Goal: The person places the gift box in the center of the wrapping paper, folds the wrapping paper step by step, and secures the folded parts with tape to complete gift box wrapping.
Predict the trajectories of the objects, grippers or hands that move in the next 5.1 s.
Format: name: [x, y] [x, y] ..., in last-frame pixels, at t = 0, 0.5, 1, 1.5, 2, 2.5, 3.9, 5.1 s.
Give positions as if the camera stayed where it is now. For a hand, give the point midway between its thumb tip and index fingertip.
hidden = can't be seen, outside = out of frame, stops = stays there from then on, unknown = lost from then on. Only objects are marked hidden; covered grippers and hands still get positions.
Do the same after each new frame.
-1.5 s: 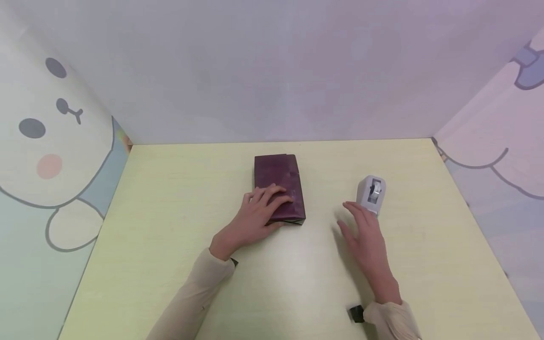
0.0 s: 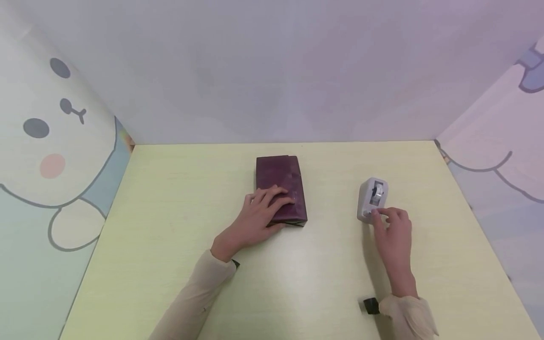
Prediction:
piece of clear tape: hidden hidden hidden [374, 209] [374, 213] [375, 220] [371, 225] [370, 223]
right hand: [380, 213] [379, 212] [378, 211] [380, 212] [379, 217] [377, 225] [372, 227] [370, 232]

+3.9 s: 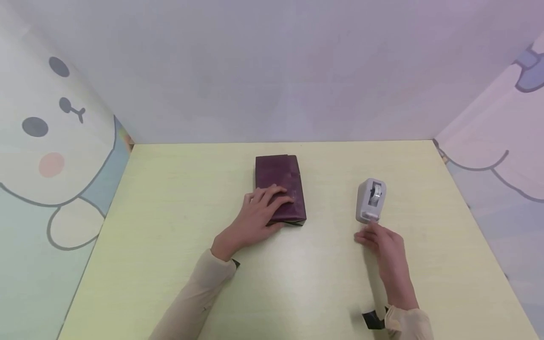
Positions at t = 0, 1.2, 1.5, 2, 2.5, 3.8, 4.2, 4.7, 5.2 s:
piece of clear tape: [370, 224] [369, 222] [367, 226] [354, 231] [315, 236] [284, 229] [284, 224] stops
left hand: [289, 214] [289, 215] [289, 214] [289, 214] [289, 214] [277, 215] [289, 217] stops
right hand: [371, 226] [369, 230] [366, 235] [357, 234] [317, 240] [285, 238] [286, 234] [287, 231] [288, 227]

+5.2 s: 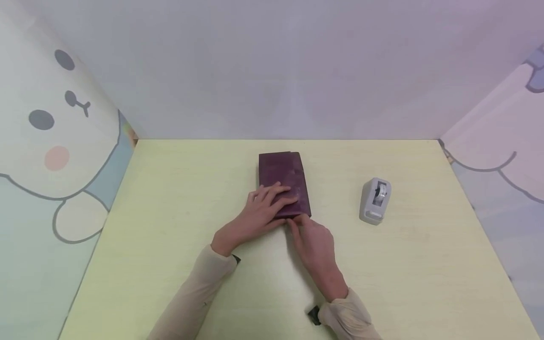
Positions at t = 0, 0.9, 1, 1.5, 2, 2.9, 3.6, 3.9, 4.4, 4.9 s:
gift box in maroon wrapping paper: [284, 185] [283, 186] [283, 186] [283, 186] [283, 187] [289, 190] [296, 210] stops
left hand: [293, 213] [292, 211] [294, 211] [292, 210] [263, 185] [266, 196] [268, 226] [270, 229] [272, 215] [272, 204]
right hand: [292, 225] [307, 225] [305, 226] [308, 225] [313, 198] [310, 204] [316, 228] [317, 230] [322, 220] [321, 209]

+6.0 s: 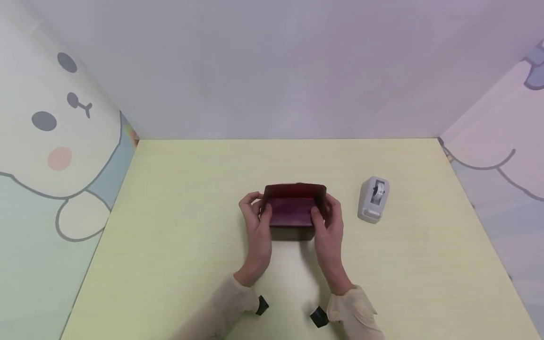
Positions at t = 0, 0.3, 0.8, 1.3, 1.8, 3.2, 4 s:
left hand: [264, 200] [264, 201] [264, 199] [270, 199] [275, 214] [295, 230] [296, 221]
right hand: [318, 202] [316, 202] [311, 201] [308, 201] [309, 202] [314, 202] [321, 221]

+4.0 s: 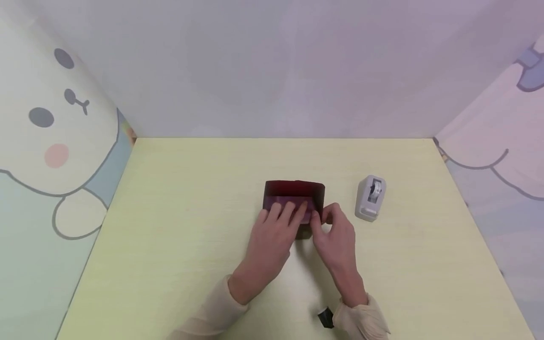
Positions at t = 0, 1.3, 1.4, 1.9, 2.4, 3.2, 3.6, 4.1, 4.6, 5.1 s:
right hand: [320, 219] [326, 198] [327, 196] [333, 203] [317, 213] [303, 216] [303, 220] [322, 216] stops

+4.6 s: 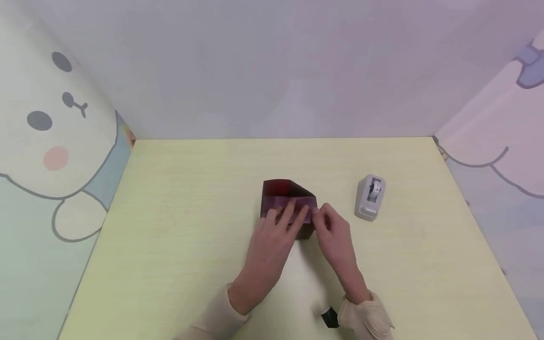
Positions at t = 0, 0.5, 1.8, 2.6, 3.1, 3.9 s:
left hand: [297, 222] [297, 221] [299, 224] [299, 222] [297, 221] [247, 200]
right hand: [318, 219] [319, 216] [303, 191] [288, 179] [317, 189] [312, 197]

